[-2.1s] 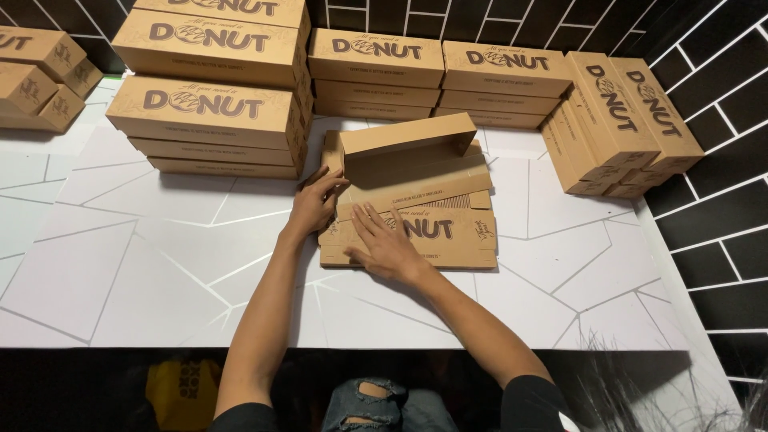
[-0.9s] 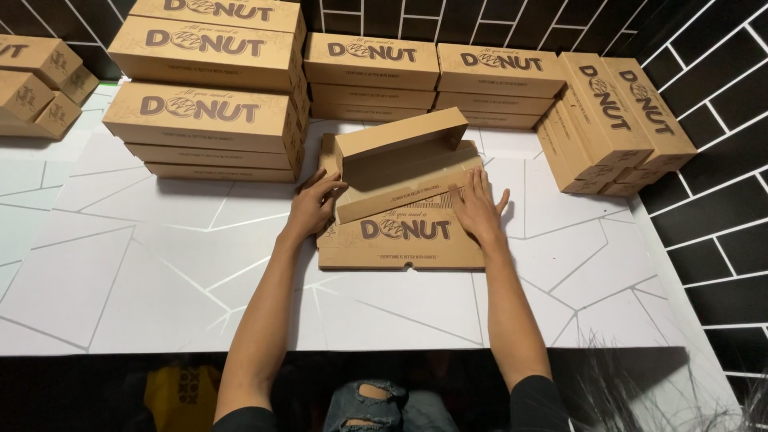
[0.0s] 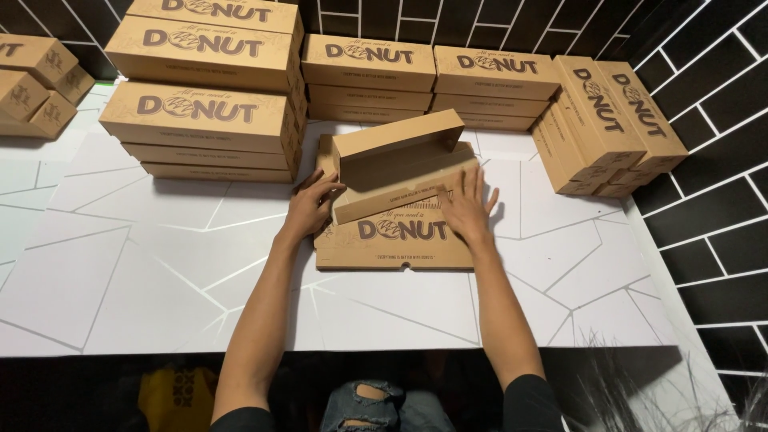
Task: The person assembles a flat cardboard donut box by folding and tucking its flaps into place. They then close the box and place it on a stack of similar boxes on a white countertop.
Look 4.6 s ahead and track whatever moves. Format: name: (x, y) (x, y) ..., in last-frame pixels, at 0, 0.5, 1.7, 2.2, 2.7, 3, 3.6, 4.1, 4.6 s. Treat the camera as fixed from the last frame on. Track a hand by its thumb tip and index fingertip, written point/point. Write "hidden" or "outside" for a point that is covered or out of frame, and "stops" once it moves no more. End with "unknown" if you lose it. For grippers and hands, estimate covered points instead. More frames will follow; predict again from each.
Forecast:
right hand: (436, 183)/(456, 172) (397, 196)/(408, 177) (436, 188)/(452, 176) (397, 203)/(407, 186) (379, 214)/(389, 193) (387, 206)/(398, 187) (341, 239)/(346, 212) (424, 193)/(434, 180) (426, 190)/(432, 179)

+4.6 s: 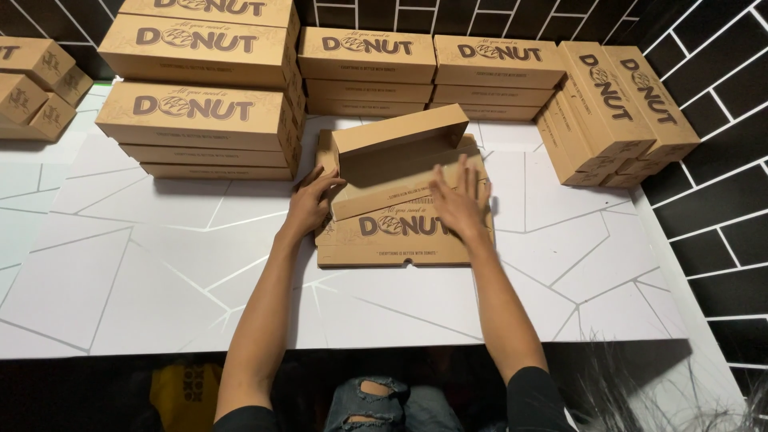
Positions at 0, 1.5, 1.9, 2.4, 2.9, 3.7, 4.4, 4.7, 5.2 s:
right hand: (428, 182)/(434, 171) (386, 199)/(398, 182) (410, 187)/(424, 173) (418, 182)/(431, 171) (358, 225)/(370, 201) (367, 221)/(381, 198) (413, 196)/(433, 178) (360, 230)/(370, 203) (417, 194)/(443, 178)

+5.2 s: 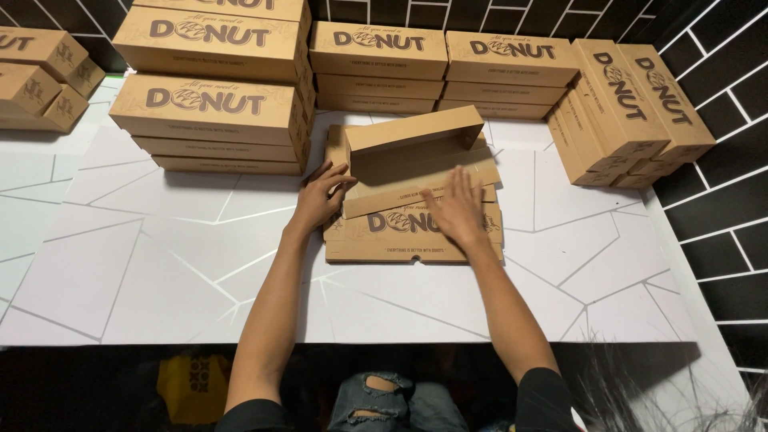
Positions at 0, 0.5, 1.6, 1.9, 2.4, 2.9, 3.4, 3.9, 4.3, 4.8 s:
right hand: (423, 191)/(449, 175) (397, 202)/(416, 181) (442, 173)/(467, 165) (348, 230)/(365, 201) (433, 179)/(460, 167) (414, 187)/(436, 171) (352, 225)/(373, 196) (454, 174)/(476, 167) (358, 224)/(373, 198) (449, 182)/(469, 170)

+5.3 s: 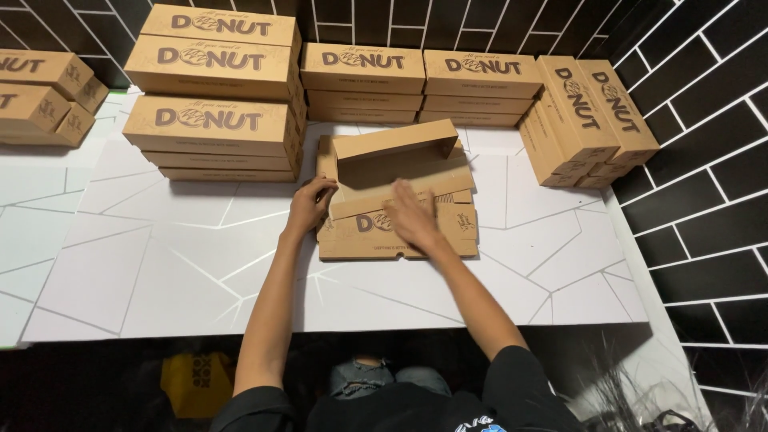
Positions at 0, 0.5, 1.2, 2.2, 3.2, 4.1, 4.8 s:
folded cardboard donut box: (400, 168) (396, 172) (389, 182) (388, 187) (389, 187) (393, 184) (394, 182)
left hand: (335, 192)/(339, 186) (337, 217)/(329, 202) (325, 224)/(332, 215) (323, 222)/(309, 197) (329, 219)/(320, 207) (329, 215)/(323, 210) (345, 221)/(331, 205)
right hand: (385, 204)/(394, 186) (475, 195)/(472, 177) (456, 212)/(448, 205) (453, 208)/(462, 198) (339, 235)/(342, 213) (335, 233)/(332, 217) (440, 195)/(447, 180)

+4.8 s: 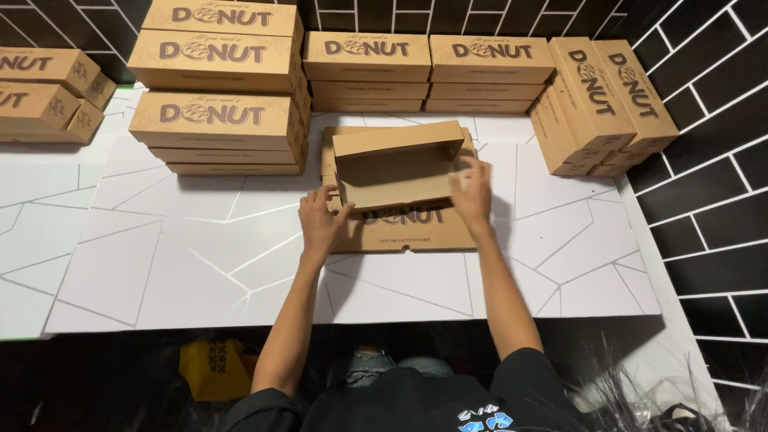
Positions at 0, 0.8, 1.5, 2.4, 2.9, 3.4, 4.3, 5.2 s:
folded cardboard donut box: (402, 166) (390, 163) (390, 164) (408, 179) (409, 200) (403, 176) (401, 195) (397, 188)
left hand: (353, 206)/(339, 190) (447, 192)/(452, 177) (448, 196)/(454, 175) (405, 253)/(417, 242) (337, 190)/(323, 178) (328, 172)/(328, 153) (322, 209)/(341, 186) (348, 202)/(330, 184)
right hand: (448, 177)/(456, 162) (454, 182)/(459, 177) (454, 180)/(459, 173) (483, 149)/(483, 145) (462, 157)/(464, 162) (472, 154)/(474, 138) (474, 202)/(459, 183) (460, 185)/(461, 178)

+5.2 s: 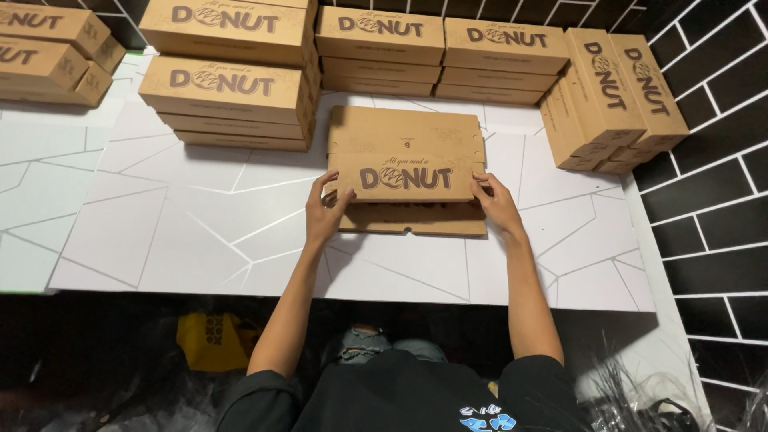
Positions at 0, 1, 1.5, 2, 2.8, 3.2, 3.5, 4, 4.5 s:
folded cardboard donut box: (406, 180) (272, 114) hidden hidden (223, 92) stops
flat cardboard donut box blank: (407, 156) (407, 156) (407, 156) (407, 156) (407, 156) (407, 156) (407, 156) (404, 173) (409, 163)
left hand: (354, 191)/(337, 172) (191, 247)/(196, 245) (204, 236)/(208, 235) (205, 234)/(209, 233) (211, 236)/(214, 235) (210, 237)/(213, 235) (228, 236)/(227, 233) (380, 239)/(376, 207) (373, 196)/(382, 191)
right hand: (469, 181)/(470, 174) (315, 96)/(334, 96) unknown

